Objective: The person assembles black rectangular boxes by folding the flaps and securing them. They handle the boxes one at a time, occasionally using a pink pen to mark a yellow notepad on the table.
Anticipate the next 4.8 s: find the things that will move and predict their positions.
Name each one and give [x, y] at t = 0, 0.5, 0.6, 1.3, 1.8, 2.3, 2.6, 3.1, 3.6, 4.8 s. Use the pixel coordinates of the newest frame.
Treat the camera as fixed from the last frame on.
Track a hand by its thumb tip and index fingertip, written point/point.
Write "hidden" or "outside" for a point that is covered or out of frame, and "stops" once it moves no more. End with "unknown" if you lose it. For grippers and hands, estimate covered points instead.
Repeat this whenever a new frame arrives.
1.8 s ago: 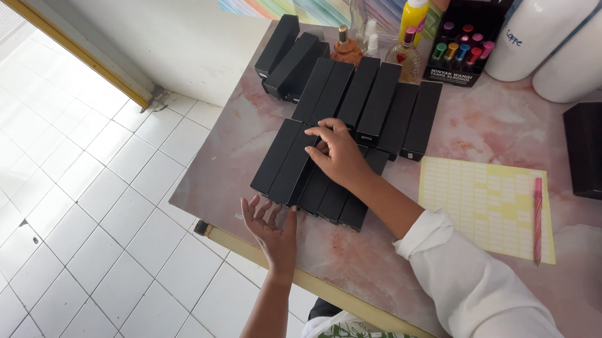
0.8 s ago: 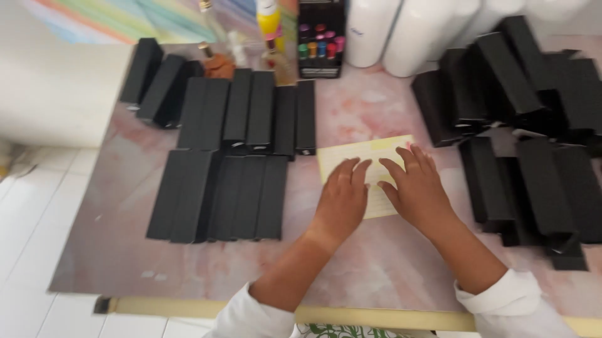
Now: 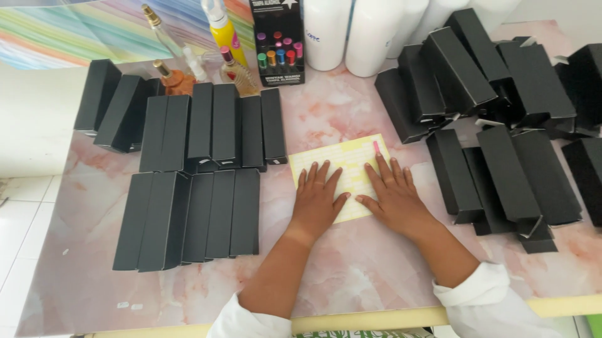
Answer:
black rectangular box: [510, 176] [510, 176] [509, 180] [374, 188] [321, 205] [345, 213] [348, 218] [350, 220] [344, 230] [330, 237]
left hand: [348, 194]/[340, 170] [508, 203]/[490, 170] [541, 211]/[510, 186] [310, 193]/[309, 167] [269, 201]/[269, 178] [284, 222]/[302, 204] [285, 228]/[305, 201] [291, 234]/[308, 204] [312, 265]/[296, 199] [279, 230]/[304, 202]
right hand: [360, 199]/[367, 168] [500, 212]/[531, 184] [505, 217]/[528, 191] [408, 204]/[418, 174] [360, 231]/[351, 196] [405, 211]/[377, 196] [413, 213]/[382, 200] [413, 210]/[385, 200] [376, 251]/[379, 219] [359, 255]/[350, 255]

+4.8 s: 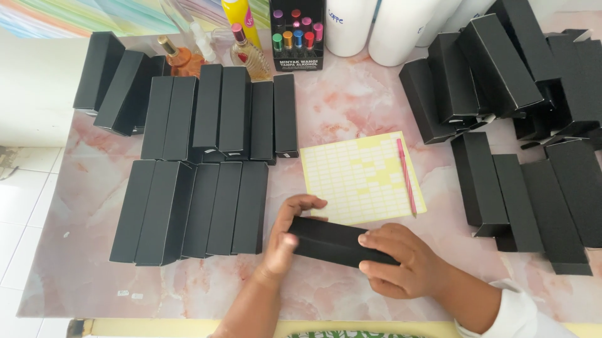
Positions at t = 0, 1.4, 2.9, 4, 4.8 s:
black rectangular box: [342, 244] [350, 227] [339, 242] [337, 244] [341, 237]
left hand: [289, 237]/[316, 203] [319, 226]/[320, 217] [301, 227]/[313, 204] [304, 229]/[311, 208] [309, 231]/[308, 226]
right hand: [372, 264]/[364, 266] [373, 236]/[392, 197] [367, 262]/[362, 268] [362, 268]/[357, 272] [359, 258]/[377, 212]

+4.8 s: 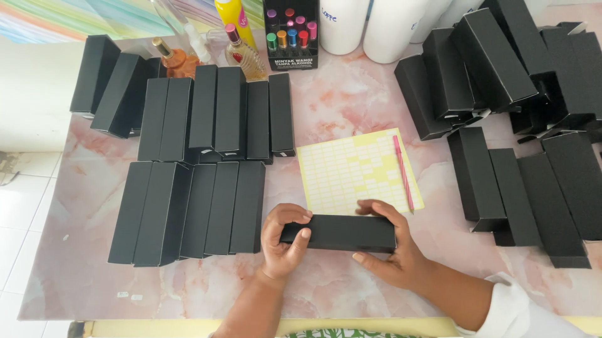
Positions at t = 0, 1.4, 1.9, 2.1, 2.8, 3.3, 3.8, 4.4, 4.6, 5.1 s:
black rectangular box: [339, 233] [388, 199] [359, 158] [352, 169] [353, 172] [358, 170] [359, 172] [354, 170] [357, 168] [381, 194]
left hand: [307, 228]/[306, 223] [378, 246]/[340, 179] [318, 169]/[295, 160] [320, 166]/[302, 148] [324, 171]/[318, 161] [329, 174]/[320, 158] [329, 175]/[319, 157] [320, 170]/[312, 158] [324, 174]/[315, 157] [373, 237]/[358, 178]
right hand: [357, 254]/[374, 208] [434, 164]/[421, 168] [409, 157]/[417, 132] [395, 175]/[405, 143] [407, 167]/[409, 142] [414, 174]/[424, 141] [414, 169]/[419, 151] [417, 171]/[422, 149] [416, 168]/[415, 148] [429, 149]/[409, 151]

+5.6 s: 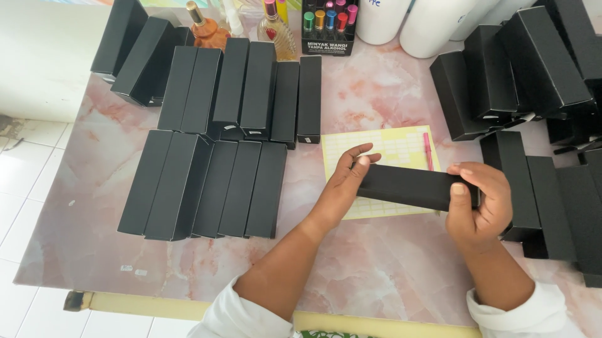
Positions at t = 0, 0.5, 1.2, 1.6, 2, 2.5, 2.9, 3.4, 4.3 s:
black rectangular box: [416, 188] [394, 160] [419, 147] [386, 163] [382, 159] [386, 162] [385, 162] [403, 170] [426, 156]
left hand: [364, 158]/[373, 147] [360, 157]/[354, 145] [352, 152]/[355, 128] [362, 157]/[348, 148] [350, 148]/[342, 144] [353, 148]/[348, 148] [351, 149]/[346, 148] [373, 168]/[361, 151] [378, 179]/[385, 148]
right hand: [462, 183]/[463, 173] [460, 161]/[456, 146] [492, 149]/[498, 145] [449, 165]/[446, 142] [445, 176]/[448, 150] [448, 179]/[460, 162] [445, 178]/[451, 174] [465, 165]/[468, 144] [482, 150]/[489, 140]

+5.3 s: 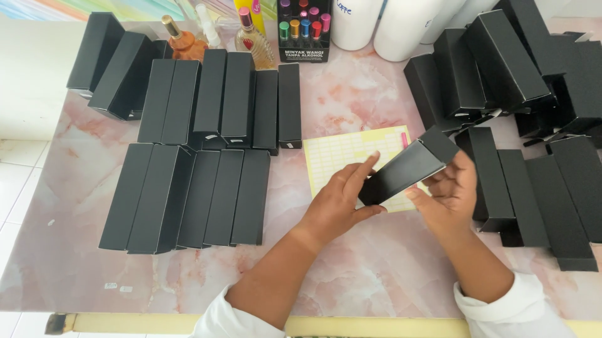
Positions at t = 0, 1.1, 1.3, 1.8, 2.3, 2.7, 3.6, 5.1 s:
black rectangular box: [406, 169] [388, 194] [386, 194] [386, 190] [386, 189] [352, 175] [360, 182] [381, 181]
left hand: [382, 210]/[375, 155] [385, 211]/[386, 205] [392, 214]/[390, 210] [387, 209]/[388, 203] [387, 204]/[388, 200] [330, 170]/[333, 160] [373, 199]/[350, 147] [378, 203]/[374, 168]
right hand: [409, 194]/[455, 145] [409, 206]/[413, 202] [410, 207]/[414, 202] [408, 201]/[413, 197] [408, 196]/[414, 193] [373, 197]/[375, 187] [366, 214]/[370, 179] [367, 217]/[366, 189]

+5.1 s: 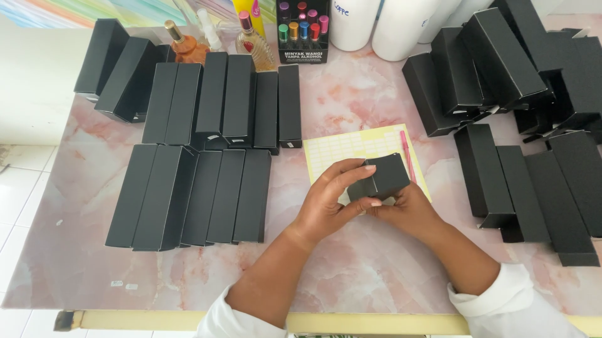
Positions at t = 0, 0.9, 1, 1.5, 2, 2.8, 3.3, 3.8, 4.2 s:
black rectangular box: [380, 178] [379, 185] [379, 187] [374, 186] [375, 186] [372, 190] [354, 180] [332, 159] [330, 157]
pink pen: [409, 162] [409, 162] [409, 162] [409, 162] [409, 162] [409, 162] [409, 162] [404, 176] [444, 182]
left hand: [376, 199]/[371, 165] [365, 187]/[372, 153] [373, 198]/[370, 159] [375, 203]/[360, 164] [375, 205]/[363, 177] [358, 187]/[370, 184] [373, 202]/[340, 159] [350, 176]/[315, 145] [347, 172]/[314, 140]
right hand: [367, 215]/[365, 187] [367, 217]/[363, 191] [368, 219]/[365, 194] [360, 213]/[360, 189] [363, 214]/[362, 190] [353, 222]/[352, 188] [367, 208]/[374, 165] [402, 190]/[415, 197] [396, 167]/[410, 164]

